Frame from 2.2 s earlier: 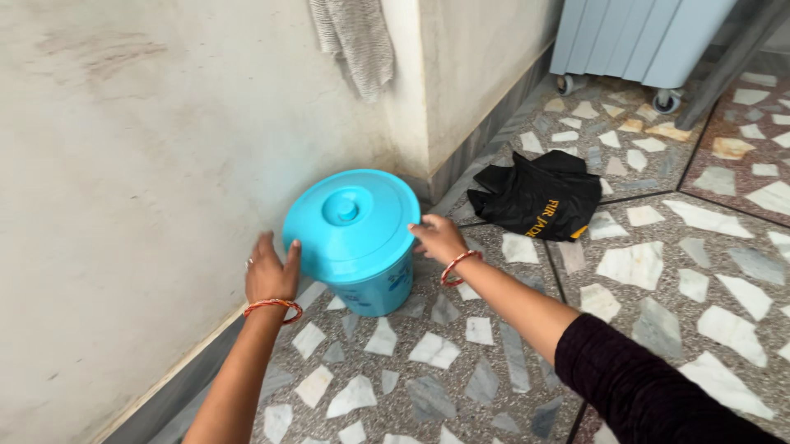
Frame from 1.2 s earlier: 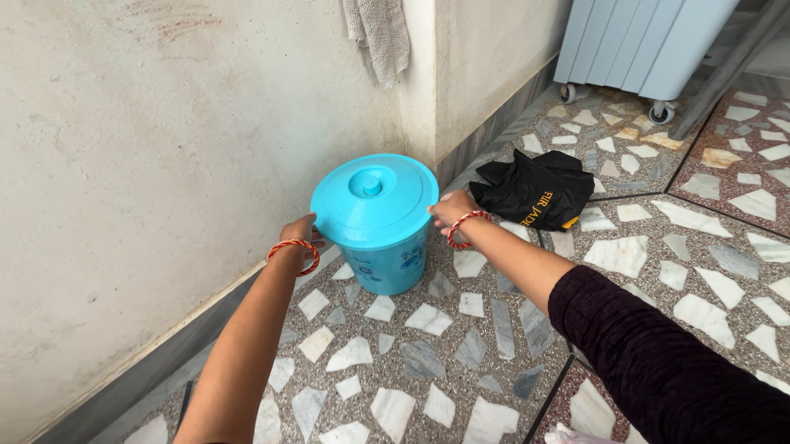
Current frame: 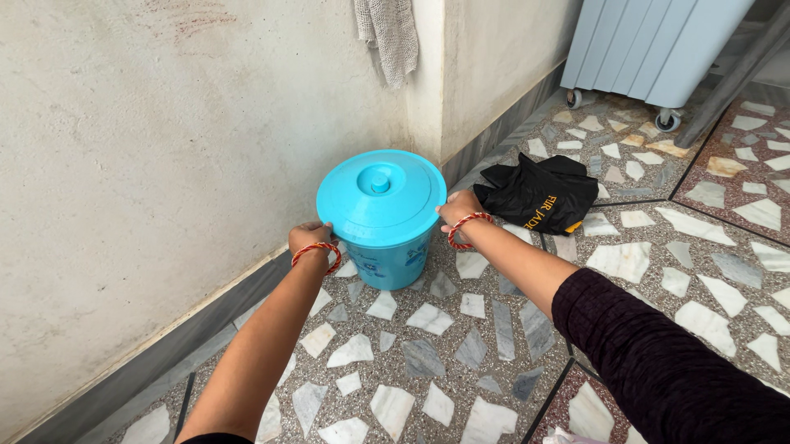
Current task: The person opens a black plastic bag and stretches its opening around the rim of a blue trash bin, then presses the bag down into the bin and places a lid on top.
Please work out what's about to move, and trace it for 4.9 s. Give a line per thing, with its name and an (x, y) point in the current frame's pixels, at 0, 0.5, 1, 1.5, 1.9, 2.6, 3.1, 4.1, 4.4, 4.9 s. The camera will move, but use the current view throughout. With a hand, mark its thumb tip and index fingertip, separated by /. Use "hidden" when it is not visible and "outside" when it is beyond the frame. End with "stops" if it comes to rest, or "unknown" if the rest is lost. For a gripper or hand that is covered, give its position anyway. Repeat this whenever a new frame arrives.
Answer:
round blue bin lid: (381, 195) (383, 201) (384, 202) (386, 198) (391, 202) (392, 207) (386, 177) (296, 196) (225, 258) (228, 345)
left hand: (329, 224)/(327, 226) (332, 229)/(333, 233) (329, 235)/(333, 235) (334, 233)/(334, 238) (341, 241)/(338, 242) (321, 215)/(333, 228) (311, 218)/(329, 228) (216, 184)/(222, 190) (168, 221)/(176, 227) (225, 323)/(207, 319)
right hand: (439, 208)/(446, 203) (440, 210)/(442, 211) (442, 206)/(443, 205) (446, 210)/(446, 206) (450, 194)/(463, 166) (382, 200)/(393, 198) (392, 161)/(394, 153) (302, 184)/(291, 158) (262, 224)/(259, 198) (296, 289)/(287, 272)

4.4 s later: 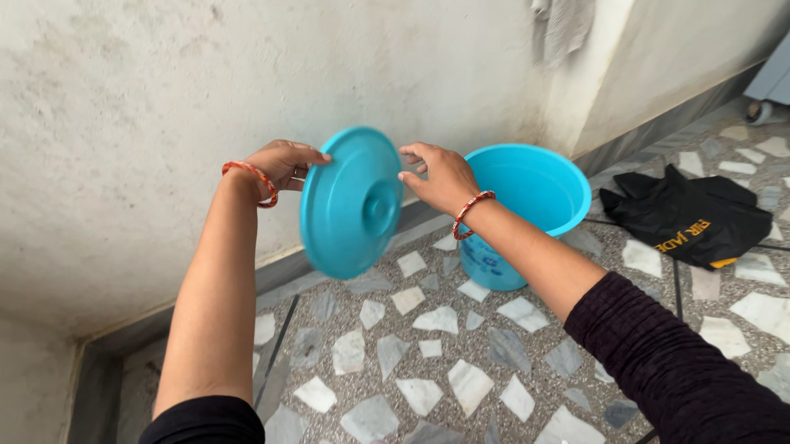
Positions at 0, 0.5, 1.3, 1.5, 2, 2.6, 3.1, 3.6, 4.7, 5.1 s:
round blue bin lid: (353, 202) (331, 280) (349, 299) (353, 291) stops
black bag with yellow print: (689, 216) (689, 216) (689, 216) (689, 216) (689, 216) (689, 216) (689, 216) (694, 207) (671, 262) (657, 263)
left hand: (327, 158)/(328, 165) (341, 260)/(325, 252) (398, 321)/(390, 300) (398, 282)/(390, 268) (452, 158)/(441, 160) (616, 199)/(607, 183) (600, 261)/(607, 226) (599, 274)/(606, 250) (585, 286)/(599, 260) (587, 280)/(602, 254)
right hand: (403, 178)/(404, 153) (411, 247)/(405, 229) (442, 270)/(436, 256) (450, 269)/(443, 255) (530, 194)/(527, 189) (658, 226)/(653, 217) (672, 276)/(695, 253) (692, 267)/(705, 259) (725, 316)/(756, 309) (692, 295)/(705, 318)

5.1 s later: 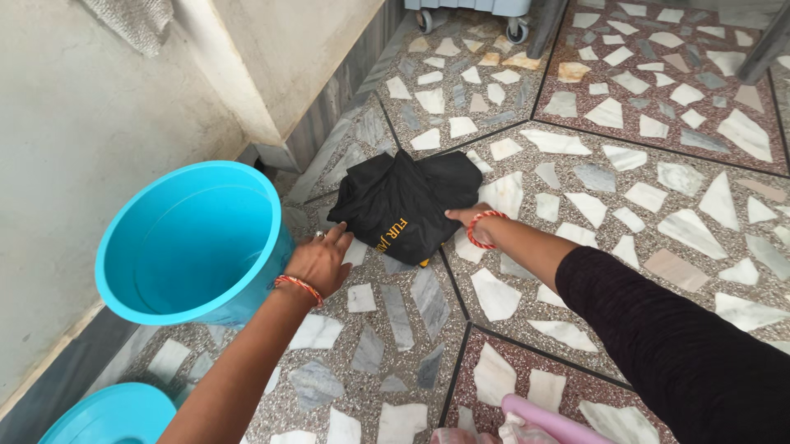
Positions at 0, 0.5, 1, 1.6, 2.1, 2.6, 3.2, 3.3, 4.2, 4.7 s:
black bag with yellow print: (405, 205) (402, 207) (391, 268) (388, 272) (392, 273) (413, 274) (421, 246) (427, 244) (447, 257) (453, 253)
left hand: (347, 268)/(347, 234) (348, 260)/(330, 236) (317, 253)/(306, 263) (346, 266)/(332, 269) (443, 315)/(440, 303) (358, 301)/(326, 295) (327, 248)/(318, 251) (325, 247)/(313, 248) (353, 281)/(340, 273) (437, 302)/(435, 275)
right hand: (446, 213)/(465, 222) (414, 231)/(412, 215) (451, 342)/(428, 343) (412, 268)/(418, 264) (416, 218)/(437, 214) (477, 225)/(480, 193) (505, 176)/(508, 142) (523, 175)/(527, 144) (434, 260)/(435, 227) (416, 242)/(422, 207)

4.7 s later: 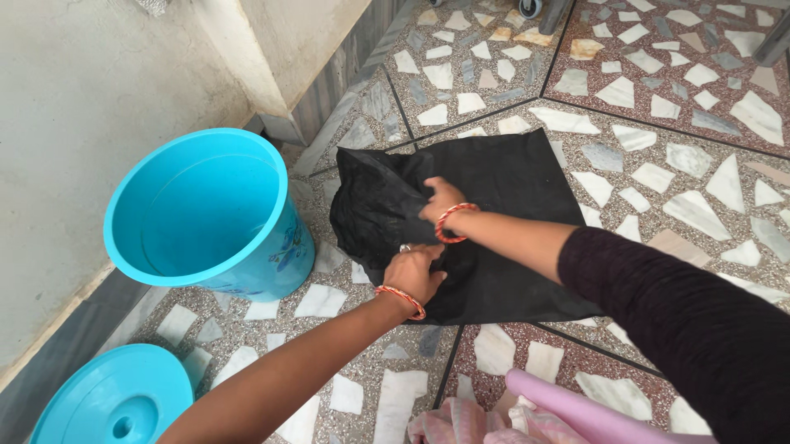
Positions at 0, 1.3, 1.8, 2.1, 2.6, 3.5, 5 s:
black bag with yellow print: (459, 226) (444, 227) (423, 217) (405, 212) (395, 196) (316, 121) outside
left hand: (440, 274)/(439, 247) (359, 144)/(351, 138) (313, 124)/(312, 131) (286, 131)/(289, 129) (260, 125)/(259, 132) (180, 30)/(175, 38) (176, 153)/(76, 73)
right hand: (420, 216)/(428, 181) (433, 209)/(477, 202) (317, 243)/(381, 194) (388, 211)/(402, 166) (437, 140)/(448, 133) outside outside

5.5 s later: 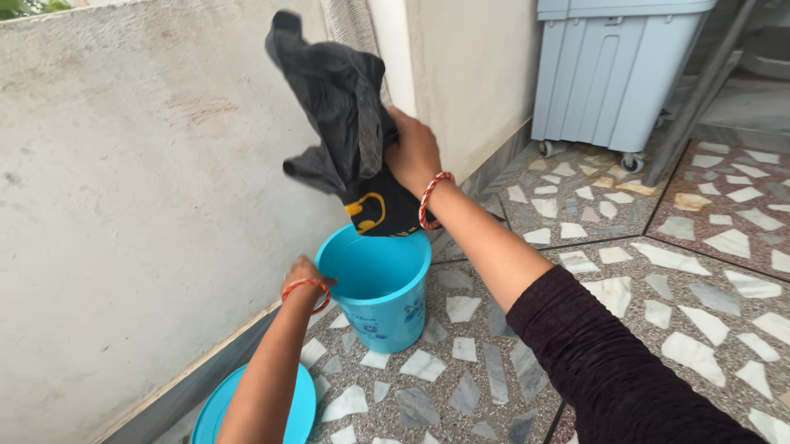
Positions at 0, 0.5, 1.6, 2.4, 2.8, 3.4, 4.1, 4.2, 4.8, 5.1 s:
black bag with yellow print: (358, 142) (320, 170) (328, 179) (339, 182) (354, 178) (352, 199) (331, 214) (329, 220) (312, 225) (295, 212)
left hand: (338, 283)/(308, 268) (302, 311)/(298, 311) (287, 278)/(256, 246) (307, 272)/(294, 265) (292, 262)/(253, 222) (329, 278)/(329, 286) (298, 224)/(285, 197) (300, 233)/(295, 208) (267, 224)/(264, 208) (250, 203)/(246, 193)
right hand: (399, 138)/(379, 105) (337, 191)/(335, 175) (335, 171)/(338, 157) (357, 163)/(358, 158) (377, 146)/(378, 146) (364, 158)/(357, 159) (336, 160)/(318, 162) (329, 172)/(314, 179) (380, 272)/(390, 255) (356, 255)/(362, 247)

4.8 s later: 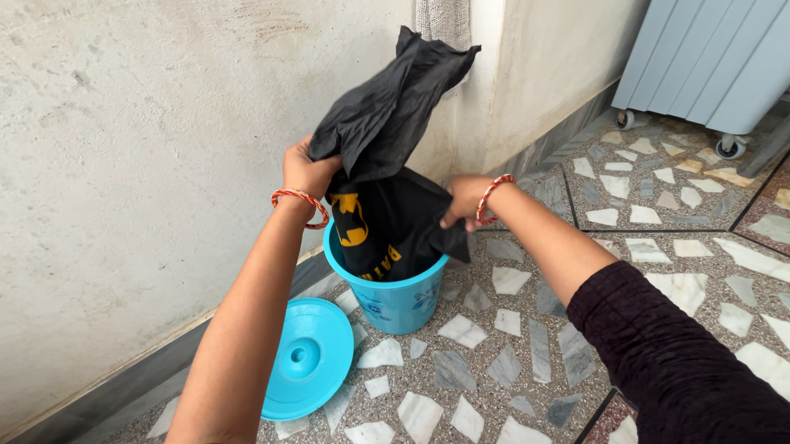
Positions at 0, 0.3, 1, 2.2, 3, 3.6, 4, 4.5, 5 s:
black bag with yellow print: (385, 166) (370, 150) (376, 160) (392, 191) (381, 214) (381, 211) (394, 209) (373, 209) (399, 201)
left hand: (342, 157)/(340, 141) (331, 131)/(327, 120) (339, 143)/(342, 157) (367, 224)/(369, 217) (341, 266)/(319, 269) (362, 171)/(356, 173) (347, 251)/(326, 234) (324, 226)/(268, 183) (384, 187)/(366, 178)
right hand: (445, 227)/(457, 211) (423, 205)/(428, 198) (408, 172)/(419, 147) (401, 222)/(401, 207) (424, 261)/(423, 245) (428, 204)/(418, 163) (444, 244)/(441, 231) (429, 184)/(441, 164) (449, 171)/(451, 159)

